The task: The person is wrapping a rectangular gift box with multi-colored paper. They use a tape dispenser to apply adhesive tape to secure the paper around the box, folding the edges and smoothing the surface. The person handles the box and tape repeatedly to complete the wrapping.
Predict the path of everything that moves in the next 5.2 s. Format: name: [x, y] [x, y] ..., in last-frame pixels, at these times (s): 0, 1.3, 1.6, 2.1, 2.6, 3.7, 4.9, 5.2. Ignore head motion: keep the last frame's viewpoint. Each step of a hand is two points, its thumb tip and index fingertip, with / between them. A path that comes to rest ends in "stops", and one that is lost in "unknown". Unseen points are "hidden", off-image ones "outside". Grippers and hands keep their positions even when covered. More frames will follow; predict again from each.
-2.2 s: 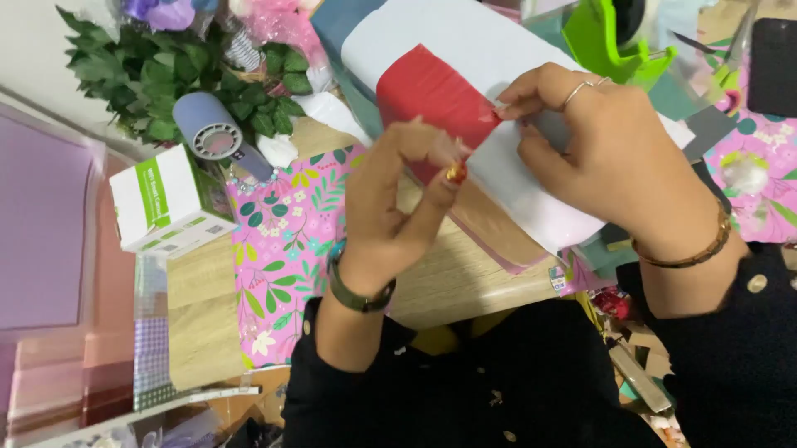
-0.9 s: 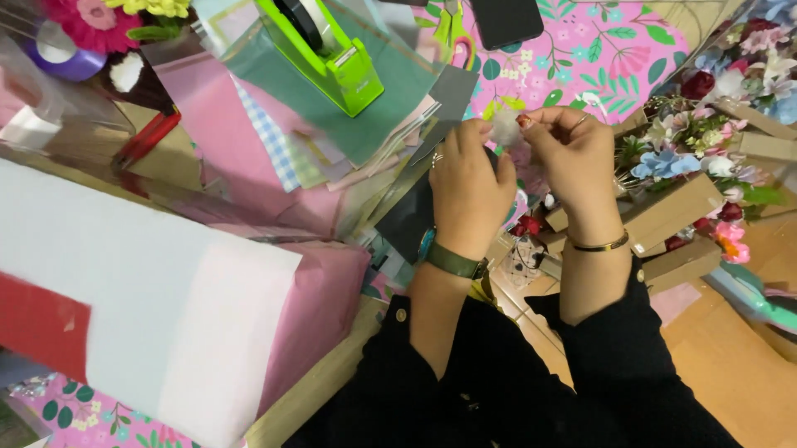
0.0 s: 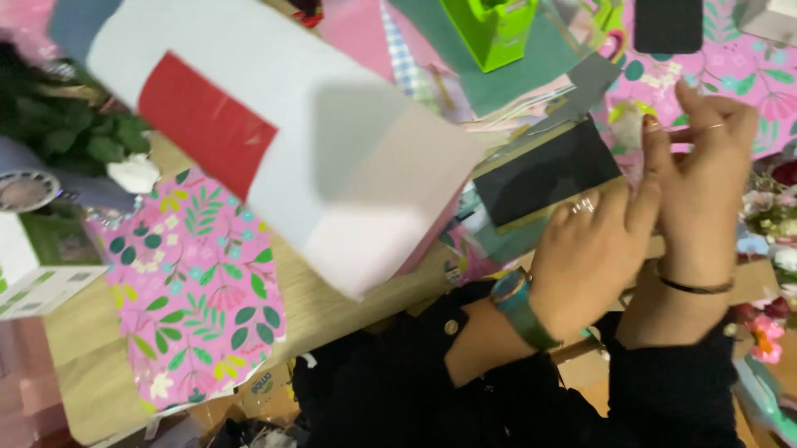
small piece of clear tape: hidden hidden hidden hidden hidden [298, 122] outside outside
left hand: [634, 203]/[649, 183] [269, 214]/[251, 170] [271, 216]/[252, 172] [277, 214]/[251, 172] [271, 219]/[260, 168] [291, 216]/[265, 179] [281, 227]/[275, 171] [528, 374]/[529, 352]
right hand: [656, 119]/[680, 82] [333, 160]/[299, 152] [337, 143]/[303, 148] [324, 157]/[301, 150] [298, 139]/[264, 117] [326, 121]/[312, 121] outside outside

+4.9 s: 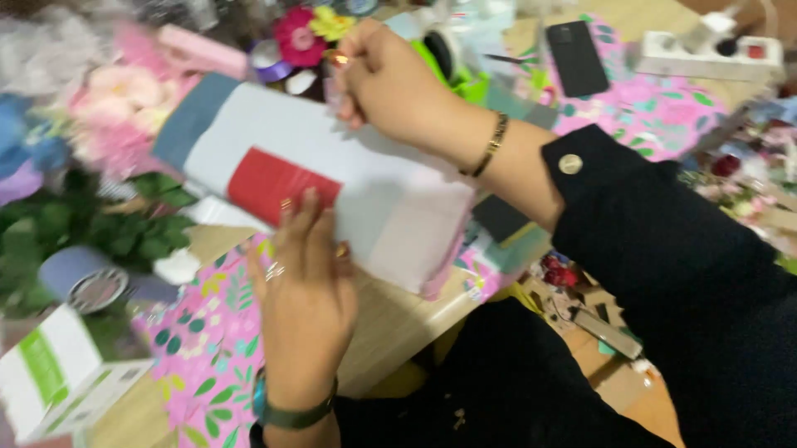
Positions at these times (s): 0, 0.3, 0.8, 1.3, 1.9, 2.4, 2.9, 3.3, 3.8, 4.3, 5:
gift box covered in multi-colored paper: [318, 180] [318, 180] [318, 180] [318, 180] [318, 180] [318, 180] [318, 180] [348, 198] [366, 180] [345, 221] [340, 219]
small piece of clear tape: [334, 75] [596, 36] [590, 137] [591, 145] [587, 148] hidden hidden hidden hidden hidden hidden
left hand: [341, 257]/[332, 214] [566, 328]/[562, 306] [605, 195]/[599, 188] [599, 167]/[589, 155] [596, 170]/[581, 155] [626, 233]/[622, 194] [417, 272]/[381, 240] [267, 237]/[214, 222] [370, 274]/[282, 244] [351, 268]/[309, 242] [315, 227]/[324, 238]
right hand: [347, 65]/[342, 60] [601, 33]/outside [598, 143]/[624, 108] [591, 153]/[626, 97] [579, 158]/[607, 109] [580, 152]/[590, 124] [566, 141]/[565, 117] [436, 294]/[458, 182] [437, 239]/[498, 172] [426, 273]/[437, 252] [391, 247]/[366, 226]

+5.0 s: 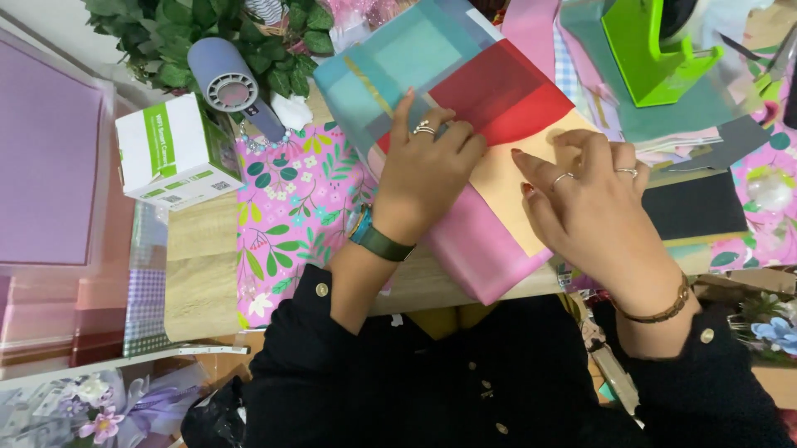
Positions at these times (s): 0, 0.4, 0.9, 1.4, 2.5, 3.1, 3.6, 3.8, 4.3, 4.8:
left hand: [464, 136]/[467, 151] [438, 105]/[450, 100] [417, 132]/[416, 125] [390, 138]/[396, 124] [413, 144]/[421, 120] [431, 153]/[422, 131] [431, 149]/[420, 128] [430, 148]/[420, 127] [425, 148]/[424, 125] [419, 148]/[419, 125]
right hand: [533, 193]/[517, 159] [504, 168]/[515, 168] [483, 148]/[477, 138] [443, 106]/[429, 98] [429, 109]/[424, 99] [412, 109]/[421, 104] [423, 110]/[436, 104] [421, 107]/[438, 97] [430, 100]/[435, 64] [430, 100]/[431, 100]

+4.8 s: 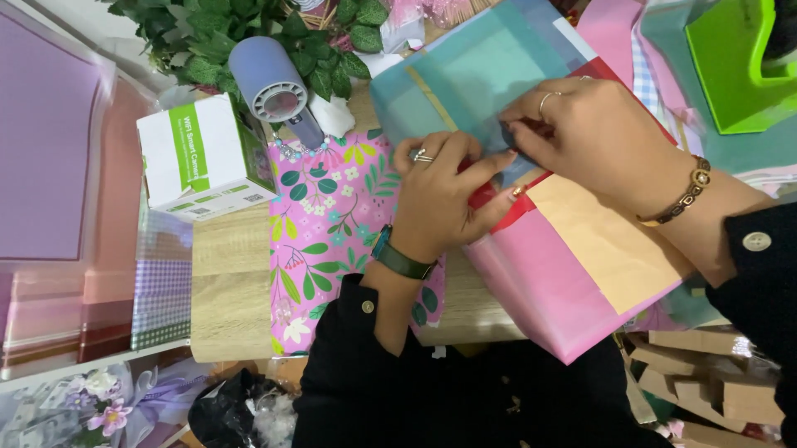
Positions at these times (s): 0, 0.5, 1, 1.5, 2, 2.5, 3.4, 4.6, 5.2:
red translucent paper sheet: [585, 81] [585, 81] [585, 81] [585, 81] [585, 81] [585, 81] [585, 81] [585, 81] [701, 94]
small piece of clear tape: [506, 124] [510, 122] [578, 16] [758, 133] outside outside hidden hidden hidden
left hand: [513, 191]/[507, 159] [522, 190]/[522, 154] [531, 195]/[524, 161] outside outside outside outside [557, 194]/[548, 162] [529, 198]/[528, 143]
right hand: [516, 127]/[515, 125] [524, 117]/[511, 121] [594, 20]/[584, 23] outside outside outside outside [755, 257]/[773, 214] [724, 170]/[717, 142]

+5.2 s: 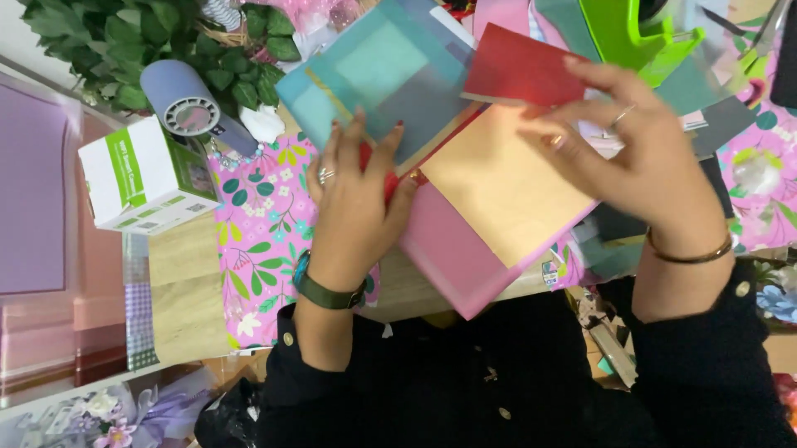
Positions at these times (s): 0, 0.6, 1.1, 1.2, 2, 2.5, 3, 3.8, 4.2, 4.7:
gift box covered in multi-colored paper: [436, 156] [438, 156] [400, 170] [401, 180] stops
red translucent paper sheet: [523, 68] [550, 102] [550, 102] [550, 102] [550, 102] [550, 102] [544, 117] [543, 142] [552, 170] [640, 255]
small piece of clear tape: hidden hidden hidden hidden hidden hidden [508, 155] [515, 166] [544, 181] [627, 188]
left hand: [408, 180]/[398, 131] [394, 205]/[335, 173] [319, 199]/[303, 134] [334, 193]/[323, 131] [505, 241]/[503, 179] [514, 240]/[503, 182] [512, 240]/[498, 182] [500, 238]/[499, 181] [495, 235]/[498, 179] [613, 403]/[620, 347]
right hand: [562, 133]/[550, 109] [543, 135]/[506, 125] [482, 279]/[495, 183] [472, 283]/[488, 191] [515, 165]/[521, 142] [511, 160]/[508, 153] [516, 157]/[508, 154] [530, 170]/[520, 170] [555, 185]/[553, 177] [639, 197]/[632, 191]

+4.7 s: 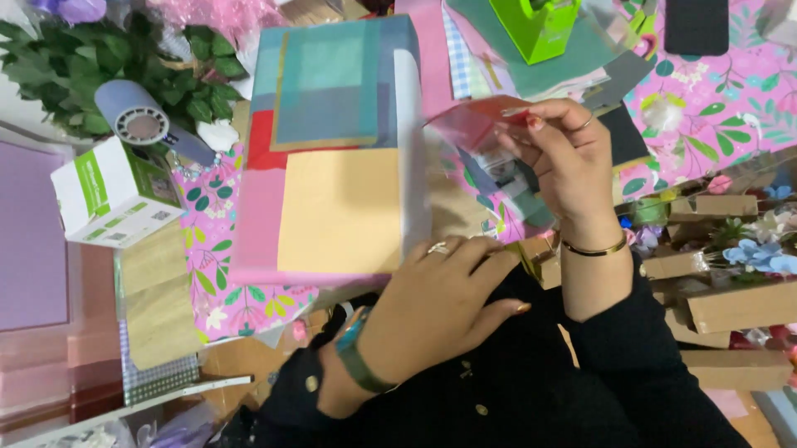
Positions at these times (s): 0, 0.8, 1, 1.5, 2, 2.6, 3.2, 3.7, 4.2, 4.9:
red translucent paper sheet: [488, 137] [544, 167] [533, 169] [569, 158] [649, 151] [649, 150] [580, 233] [541, 209] [623, 161] [630, 134]
small piece of clear tape: [517, 116] [540, 169] [543, 172] [624, 150] [694, 131] hidden hidden hidden hidden hidden
left hand: [522, 298]/[520, 246] [531, 181]/[539, 157] [522, 182]/[538, 161] [518, 183]/[534, 164] [585, 185]/[598, 170] [604, 192]/[614, 180] [560, 215]/[567, 202] [527, 188]/[526, 175] [502, 103]/[506, 67] [496, 48]/[498, 56]
right hand: [529, 122]/[522, 118] [546, 178]/[551, 167] [548, 175]/[552, 168] [635, 151]/[632, 148] [713, 137]/[737, 116] [679, 125]/[688, 86] [644, 116]/[693, 75] [591, 203]/[585, 160] [666, 160]/[664, 155] [672, 140]/[666, 137]

